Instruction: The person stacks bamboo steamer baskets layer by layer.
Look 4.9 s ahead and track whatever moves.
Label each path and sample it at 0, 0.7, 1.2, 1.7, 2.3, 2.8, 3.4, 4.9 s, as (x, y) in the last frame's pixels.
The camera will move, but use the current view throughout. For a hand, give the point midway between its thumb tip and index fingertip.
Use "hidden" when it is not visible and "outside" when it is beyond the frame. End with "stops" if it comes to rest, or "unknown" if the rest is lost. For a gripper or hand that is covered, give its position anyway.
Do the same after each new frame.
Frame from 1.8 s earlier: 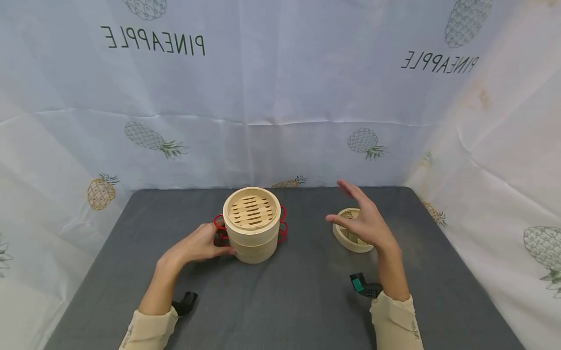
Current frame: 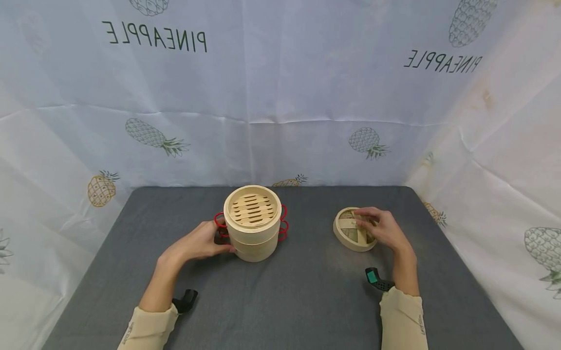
round woven bamboo steamer lid: (356, 227) (356, 228) (355, 228) (353, 228) (349, 224) (347, 220) (346, 214) (331, 206)
right hand: (358, 219) (358, 224) (359, 225) (358, 225) (355, 220) (353, 216) (355, 210) (341, 200)

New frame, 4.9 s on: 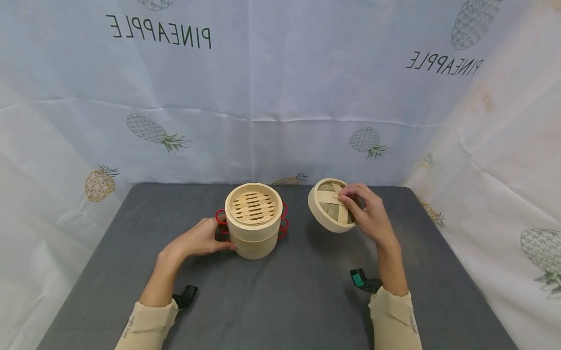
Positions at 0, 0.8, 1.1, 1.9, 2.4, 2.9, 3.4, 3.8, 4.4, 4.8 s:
round woven bamboo steamer lid: (334, 204) (316, 198) (312, 197) (299, 195) (290, 194) (281, 193) (272, 192) (264, 194) (254, 195) (252, 196)
right hand: (342, 199) (324, 194) (320, 193) (306, 190) (296, 190) (286, 189) (276, 188) (267, 188) (255, 191) (254, 191)

